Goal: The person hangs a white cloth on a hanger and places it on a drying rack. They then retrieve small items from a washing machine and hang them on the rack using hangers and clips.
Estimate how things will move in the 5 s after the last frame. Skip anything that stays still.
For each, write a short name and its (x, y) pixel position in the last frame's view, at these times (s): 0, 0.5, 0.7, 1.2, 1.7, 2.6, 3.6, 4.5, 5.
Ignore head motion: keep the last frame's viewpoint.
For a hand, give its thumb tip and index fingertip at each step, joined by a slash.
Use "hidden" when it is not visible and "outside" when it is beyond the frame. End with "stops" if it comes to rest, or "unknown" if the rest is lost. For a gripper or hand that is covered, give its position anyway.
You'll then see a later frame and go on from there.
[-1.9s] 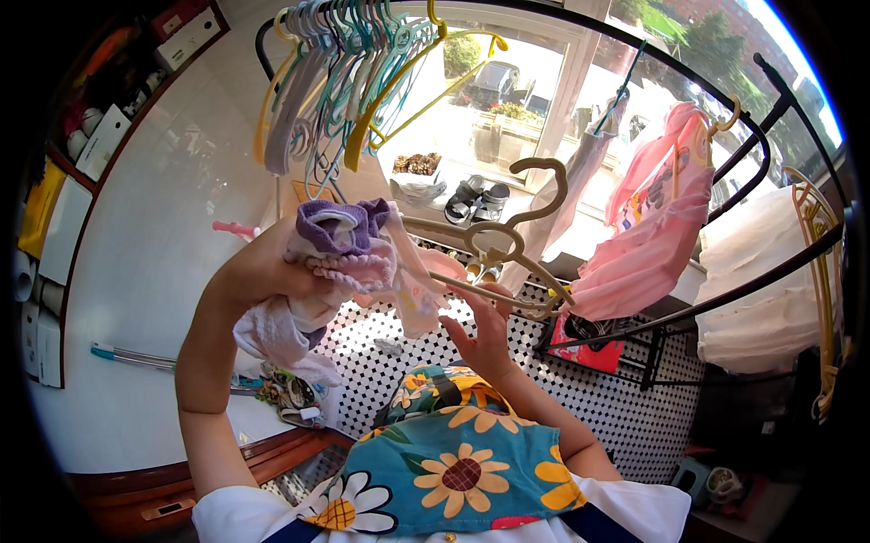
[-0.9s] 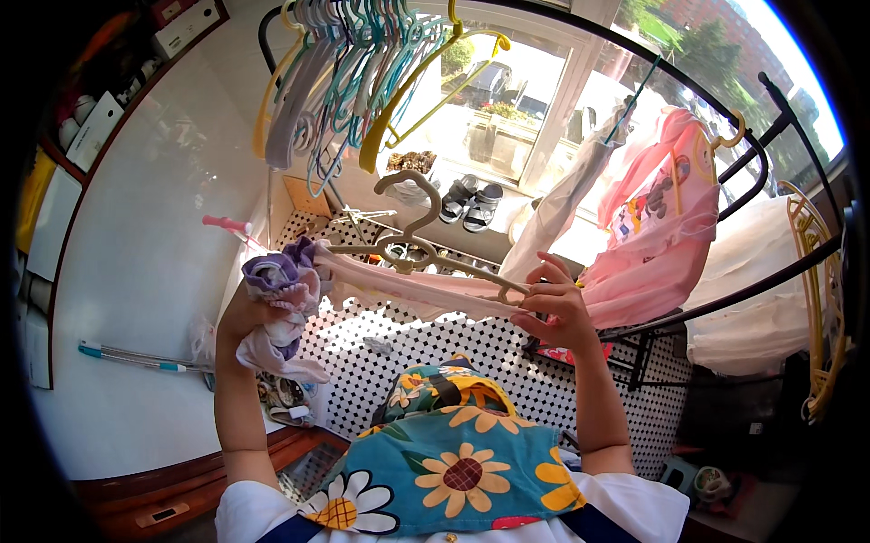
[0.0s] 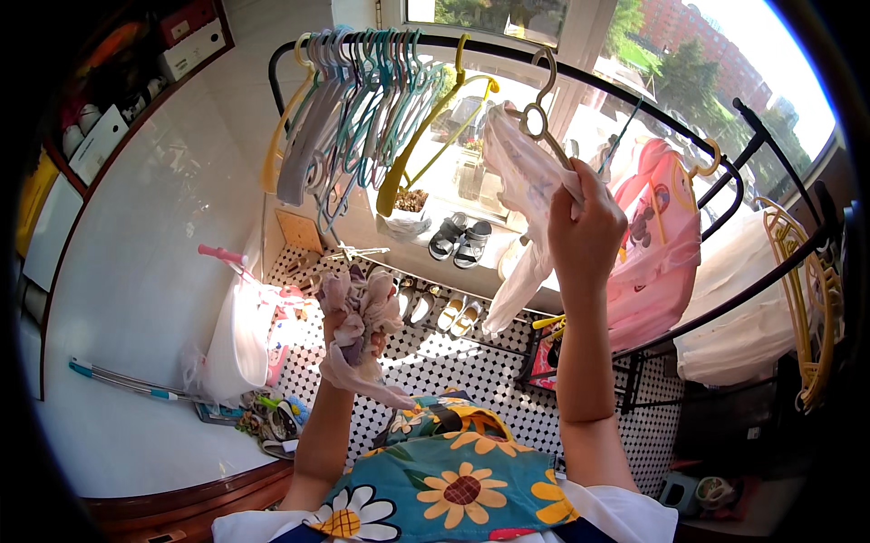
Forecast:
bundle of small laundry: (359, 323) (362, 330) (359, 323) (356, 331) (369, 399) (332, 401) (300, 392) (381, 377) (463, 353)
white printed cloth: (523, 170) (475, 134) (494, 152) stops
beige hanger with ring: (536, 122) (498, 104) (506, 97) stops
gray patterned sock: (370, 380) (370, 380) (370, 380) (370, 380) (370, 380) (370, 380) (295, 357) (429, 401) (517, 368)
left hand: (346, 317)/(374, 288) (344, 313)/(372, 287) (340, 309)/(365, 283) (328, 319)/(365, 286) (358, 394)/(370, 376) (322, 404)/(327, 391) (287, 398)/(294, 376) (369, 380)/(397, 356) (458, 342)/(476, 336)
right hand: (569, 188)/(572, 165) (480, 162)/(485, 134) (441, 213)/(444, 175) (434, 263)/(428, 257) (378, 367)/(374, 362) (386, 397)/(382, 397) (316, 378)/(307, 364) (421, 391)/(425, 374) (540, 399)/(535, 379)

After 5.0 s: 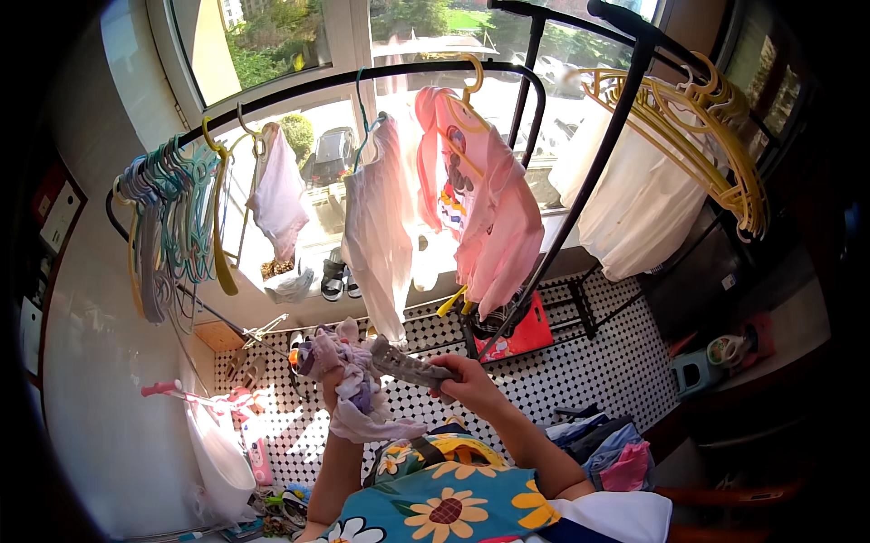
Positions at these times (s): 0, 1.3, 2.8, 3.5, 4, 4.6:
bundle of small laundry: (347, 377) (377, 345) (481, 327) (618, 214) (611, 226) (584, 261)
gray patterned sock: (408, 367) (425, 320) (647, 206) (663, 169) (667, 177) (677, 174)
left hand: (335, 371)/(352, 357) (373, 363)/(391, 330) (480, 339)/(510, 318) (626, 210)/(633, 187) (605, 214)/(629, 205) (579, 240)/(602, 236)
right hand: (439, 385)/(425, 369) (435, 326)/(439, 321) (671, 215)/(682, 198) (671, 152)/(678, 135) (666, 159)/(675, 155) (632, 264)/(637, 247)

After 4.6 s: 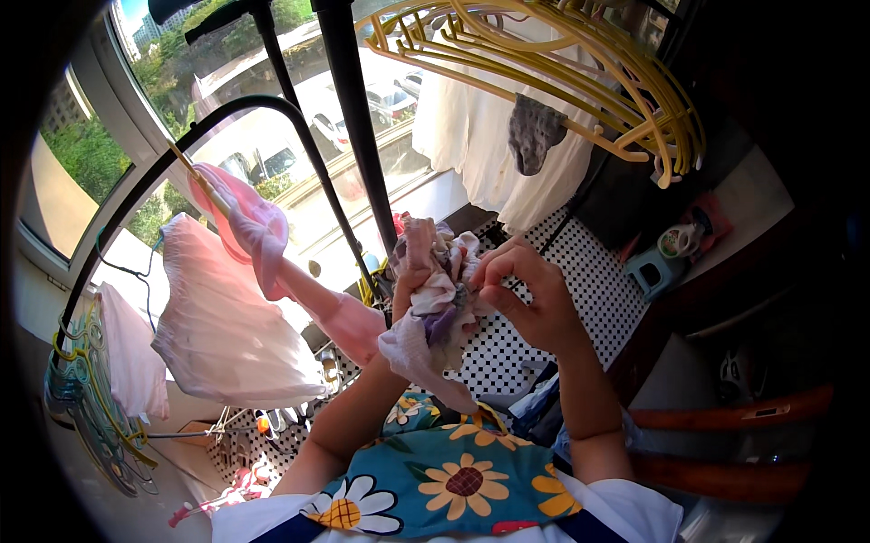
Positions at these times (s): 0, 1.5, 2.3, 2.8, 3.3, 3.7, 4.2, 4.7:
bundle of small laundry: (435, 292) (451, 291) (445, 299) (448, 316) (405, 394) (393, 393) (374, 383) (368, 401)
gray patterned sock: (533, 132) (533, 132) (533, 132) (533, 132) (533, 132) (533, 132) (525, 134) (601, 291)
gray patterned sock: hidden hidden (496, 311) (549, 325) (481, 297) (588, 147) (552, 96) (657, 282)
pale yellow plastic hanger: (523, 57) (523, 57) (523, 57) (523, 57) (523, 57) (523, 57) (526, 14) (569, 165)
left hand: (418, 271)/(453, 244) (433, 270)/(467, 263) (423, 272)/(460, 261) (430, 296)/(462, 284) (407, 383)/(420, 377) (384, 388)/(395, 382) (376, 381)/(389, 372) (364, 380)/(380, 362)
right hand: (474, 321)/(483, 280) (465, 322)/(467, 310) (479, 322)/(484, 302) (557, 281)/(549, 276) (534, 274)/(518, 241) (583, 107)/(600, 99) (595, 58)/(601, 51) (703, 239)/(701, 209)

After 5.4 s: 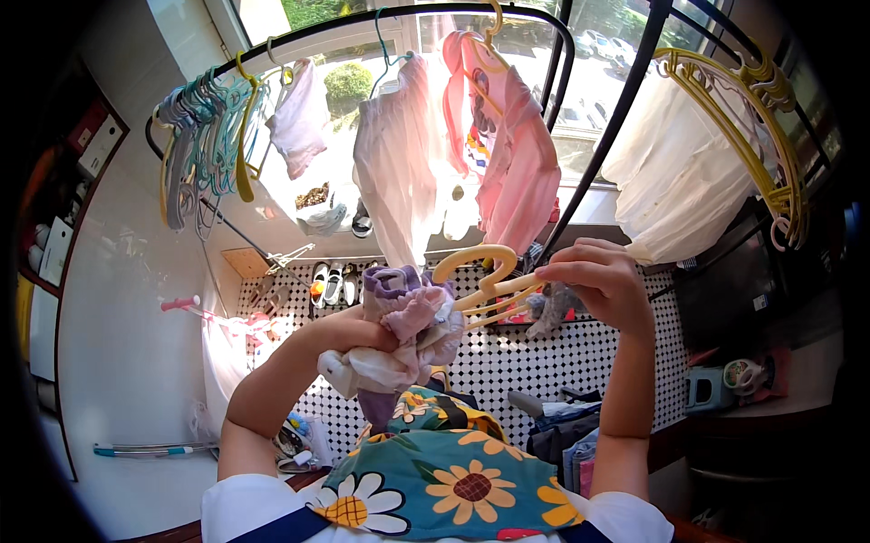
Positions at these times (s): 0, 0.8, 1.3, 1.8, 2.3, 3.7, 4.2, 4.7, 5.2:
bundle of small laundry: (401, 333) (245, 353) (228, 330) (230, 329) (221, 328) (244, 177) (256, 114) (281, 133) (279, 98)
white printed cloth: (299, 115) (299, 115) (299, 115) (299, 115) (299, 115) (443, 139) (452, 93) (459, 88) (433, 84)
beige hanger with ring: (285, 76) (285, 76) (285, 76) (285, 76) (285, 76) (478, 68) (466, 49) (470, 55) (451, 49)
gray patterned sock: (548, 315) (311, 283) (285, 268) (272, 265) (259, 260) hidden hidden hidden hidden
gray patterned sock: (560, 296) (287, 262) (273, 197) (301, 175) (274, 169) hidden (503, 139) (504, 150) (378, 152)
pale yellow plastic hanger: (487, 288) (270, 286) (249, 263) (240, 251) (230, 245) (257, 119) (280, 153) (303, 167) (304, 128)
mustard yellow plastic hanger: (246, 133) (246, 133) (246, 133) (265, 115) (238, 145) (184, 127) stops
left hand: (398, 354)/(436, 331) (233, 363)/(263, 351) (221, 337)/(242, 333) (223, 342)/(244, 335) (216, 338)/(241, 326) (238, 165)/(259, 169) (252, 98)/(270, 95) (287, 110)/(301, 123) (287, 73)/(303, 86)
right hand: (556, 281)/(544, 272) (284, 245)/(262, 245) (260, 146)/(255, 144) (265, 120)/(278, 98) (234, 127)/(250, 101) (492, 136)/(520, 166) (475, 80)/(491, 89) (468, 87)/(482, 92) (334, 90)/(355, 89)

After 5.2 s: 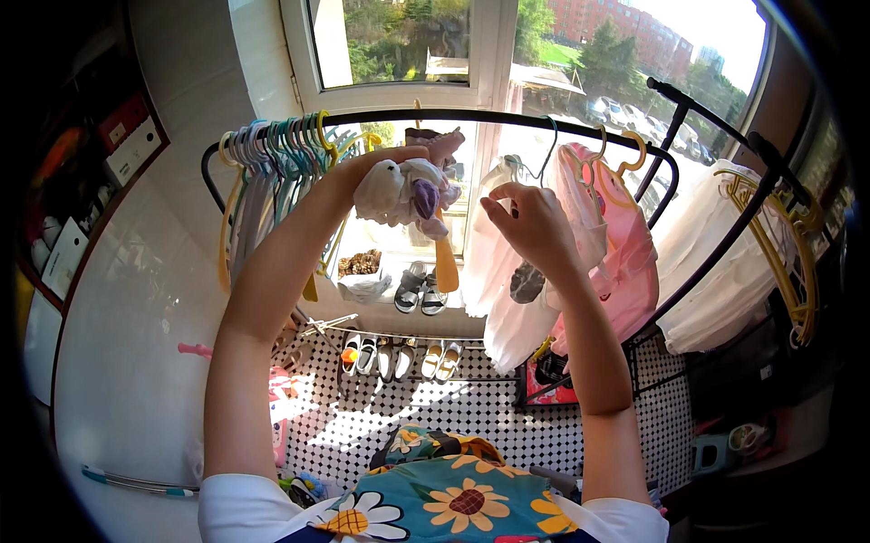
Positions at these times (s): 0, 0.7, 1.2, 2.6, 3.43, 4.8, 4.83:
bundle of small laundry: (412, 183) (376, 216) (336, 273) (349, 313) (349, 306) (359, 308) (360, 308)
gray patterned sock: hidden hidden (426, 201) (426, 201) (426, 201) (425, 216) (422, 218)
gray patterned sock: (526, 278) (485, 260) (471, 273) (369, 235) (362, 248) (390, 247) (390, 247)
pale yellow plastic hanger: (438, 228) (402, 213) (381, 182) stops
left hand: (429, 157)/(441, 177) (385, 195)/(393, 205) (338, 275)/(346, 263) (343, 314)/(343, 301) (338, 303)/(345, 288) (351, 305)/(354, 295) (351, 305)/(355, 295)
right hand: (488, 199)/(500, 198) (493, 238)/(485, 221) (480, 246)/(474, 221) (378, 208)/(386, 197) (364, 250)/(362, 242) (435, 199)/(433, 189) (431, 199)/(429, 191)

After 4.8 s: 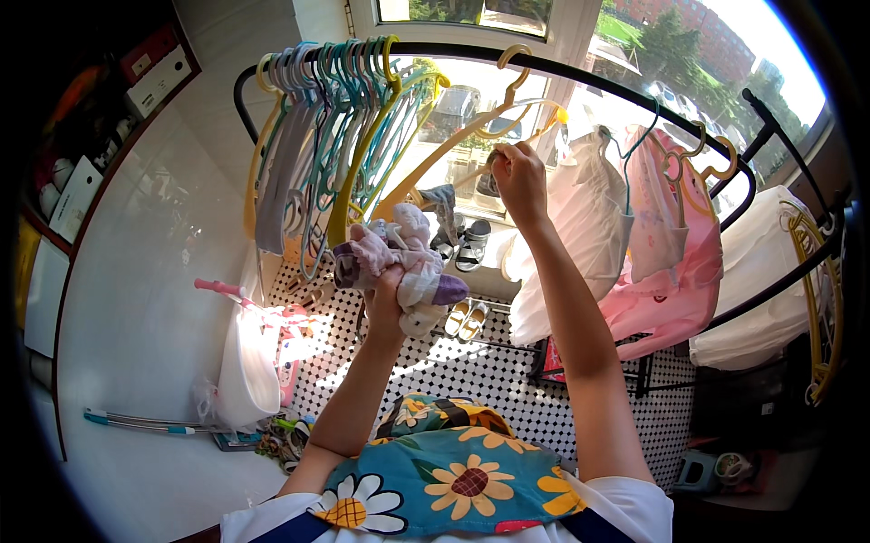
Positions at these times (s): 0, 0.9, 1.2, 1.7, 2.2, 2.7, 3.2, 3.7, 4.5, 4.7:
bundle of small laundry: (404, 266) (423, 290) (425, 318) (442, 336) (426, 322) (407, 277) (390, 285) (372, 282) (382, 283) (382, 284)
gray patterned sock: (491, 176) (482, 195) stops
white sock: hidden (454, 254) (523, 270) (516, 274) (558, 211) (495, 157) (464, 161) (444, 155) (440, 165) (459, 155)
left hand: (394, 262)/(401, 251) (425, 288)/(445, 270) (431, 305)/(447, 277) (445, 337)/(461, 306) (437, 324)/(445, 285) (416, 277)/(406, 259) (392, 274)/(392, 249) (371, 278)/(366, 244) (382, 279)/(367, 240) (379, 277)/(364, 240)
right hand: (499, 156)/(497, 146) (458, 254)/(453, 241) (529, 229)/(522, 230) (547, 230)/(542, 219) (592, 189)/(583, 182) (502, 137)/(494, 134) (460, 144)/(452, 136) (443, 163)/(423, 151) (450, 160)/(456, 161) (470, 132)/(471, 138)

